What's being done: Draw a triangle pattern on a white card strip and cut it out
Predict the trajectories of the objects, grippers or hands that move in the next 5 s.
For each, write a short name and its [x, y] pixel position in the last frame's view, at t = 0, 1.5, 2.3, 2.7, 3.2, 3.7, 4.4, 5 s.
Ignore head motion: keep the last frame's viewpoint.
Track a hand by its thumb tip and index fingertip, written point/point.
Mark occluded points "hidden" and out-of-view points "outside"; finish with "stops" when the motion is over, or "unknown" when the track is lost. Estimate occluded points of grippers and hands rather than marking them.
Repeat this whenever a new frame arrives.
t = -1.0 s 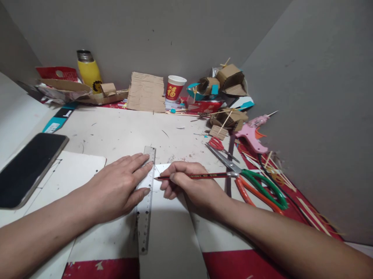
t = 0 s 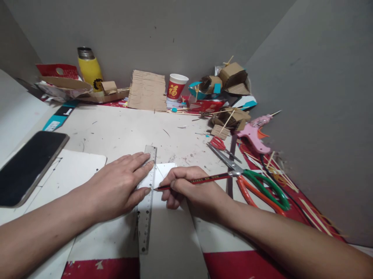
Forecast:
red and black pencil: [194, 181] [197, 170] [196, 170] [196, 170] [196, 171] [196, 174] [196, 178] [194, 180]
right hand: [170, 188]/[163, 190] [173, 169]/[168, 168] [167, 167]/[164, 166] [167, 167]/[162, 166] [168, 168]/[163, 168] [169, 175]/[164, 175] [167, 183]/[165, 185] [171, 188]/[164, 190]

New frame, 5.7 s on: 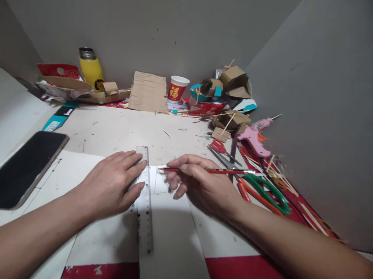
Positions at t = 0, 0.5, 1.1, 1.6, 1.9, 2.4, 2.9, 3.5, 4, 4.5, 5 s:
clear plastic ruler: [145, 198] [144, 198] [143, 198] [141, 198] [143, 194] [147, 203] [154, 209] [155, 206] [155, 203] [150, 205] [151, 204]
red and black pencil: [202, 170] [207, 168] [206, 168] [205, 168] [206, 168] [208, 169] [208, 169] [213, 168] [202, 171] [201, 172] [200, 173]
left hand: [142, 182]/[148, 165] [147, 183]/[144, 150] [141, 170]/[141, 151] [141, 169]/[136, 155] [143, 165]/[133, 140] [145, 161]/[135, 152] [131, 157]/[123, 161] [138, 211]/[141, 183] [143, 239]/[147, 196] [137, 241]/[149, 197] [137, 244]/[147, 195]
right hand: [177, 169]/[169, 168] [182, 150]/[168, 159] [179, 151]/[167, 158] [178, 151]/[167, 158] [179, 150]/[168, 156] [180, 151]/[168, 157] [181, 150]/[169, 157] [185, 150]/[175, 154] [178, 157]/[169, 154] [175, 158]/[167, 156] [175, 158]/[167, 157]

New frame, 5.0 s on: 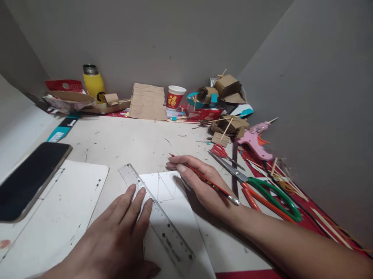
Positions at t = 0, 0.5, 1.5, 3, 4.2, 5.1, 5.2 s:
red and black pencil: [203, 178] [202, 178] [202, 177] [226, 170] [189, 162] [176, 174] [176, 174]
left hand: [141, 258]/[150, 203] [142, 259]/[151, 202] [145, 256]/[150, 204] [154, 264]/[152, 205] [159, 260]/[151, 201] [158, 263]/[151, 201] [158, 264]/[151, 201]
right hand: [176, 164]/[169, 163] [176, 164]/[168, 163] [175, 166]/[168, 163] [189, 158]/[176, 157] [167, 156]/[158, 160] [150, 174]/[147, 176] [151, 174]/[147, 177]

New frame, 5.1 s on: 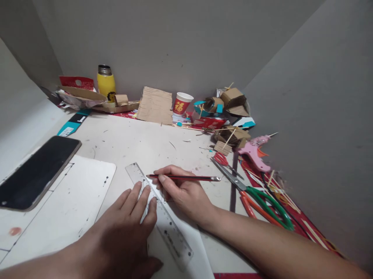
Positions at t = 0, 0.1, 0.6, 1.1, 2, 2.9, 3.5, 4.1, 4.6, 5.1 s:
red and black pencil: [184, 177] [184, 178] [181, 178] [183, 175] [187, 177] [198, 167] [193, 175] [191, 177] [184, 178] [182, 178]
right hand: [159, 176]/[155, 177] [159, 175]/[154, 178] [157, 175]/[152, 179] [161, 180]/[160, 185] [166, 189]/[171, 198] [173, 176]/[172, 179] [170, 188]/[170, 191] [166, 177]/[160, 177] [159, 178]/[153, 178] [159, 177]/[152, 177]

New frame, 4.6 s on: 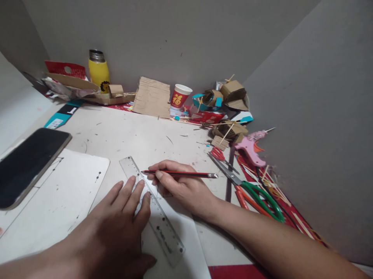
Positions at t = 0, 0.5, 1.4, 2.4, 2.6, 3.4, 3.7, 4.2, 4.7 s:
clear plastic ruler: [151, 205] [151, 205] [150, 205] [151, 206] [151, 206] [147, 210] [148, 220] [112, 251] [112, 252]
red and black pencil: [180, 174] [178, 173] [181, 171] [187, 175] [188, 175] [185, 174] [184, 177] [332, 183] hidden
white card strip with triangle pattern: [171, 231] [171, 231] [171, 231] [171, 231] [171, 231] [171, 231] [171, 240] [193, 240] hidden
left hand: [157, 255]/[150, 196] [152, 254]/[149, 197] [153, 254]/[149, 196] [153, 254]/[149, 196] [154, 254]/[150, 197] [152, 231]/[140, 208] [153, 240]/[148, 209] [132, 195]/[129, 195] unknown
right hand: [154, 173]/[147, 174] [154, 172]/[146, 173] [158, 176]/[152, 180] [167, 189]/[162, 195] [168, 190]/[162, 198] [166, 166]/[162, 166] [161, 175]/[162, 181] [264, 156]/[240, 139] unknown

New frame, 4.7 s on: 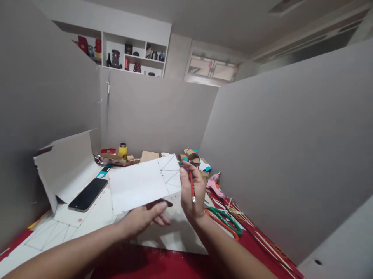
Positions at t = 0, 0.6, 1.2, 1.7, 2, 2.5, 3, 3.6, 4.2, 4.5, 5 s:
clear plastic ruler: [132, 234] [132, 235] [132, 235] [130, 233] [129, 230] [131, 234] [136, 241] [137, 236] [115, 226] [110, 223] [128, 215]
red and black pencil: [192, 184] [185, 199] [185, 203] [192, 204] [195, 204] [198, 198] [191, 225] [181, 218] [180, 217] [182, 212] [174, 220]
white card strip with triangle pattern: [145, 184] [138, 184] [149, 192] [164, 199] [168, 208] [173, 209] [166, 224] [166, 224] [159, 224] stops
left hand: [167, 202]/[170, 207] [153, 194]/[154, 193] [155, 208]/[157, 197] [142, 194]/[141, 190] [131, 199]/[130, 194] [132, 203]/[130, 197] [138, 211]/[130, 200] [141, 214]/[138, 204] [128, 209]/[129, 199] [124, 200]/[127, 191] [138, 187]/[140, 179]
right hand: [183, 167]/[183, 163] [171, 194]/[170, 192] [173, 194]/[169, 195] [177, 201]/[174, 205] [180, 203]/[177, 203] [183, 196]/[186, 202] [179, 224]/[190, 228] [170, 220]/[173, 210] [169, 219]/[171, 214] [172, 211]/[172, 208] [165, 236]/[161, 207]

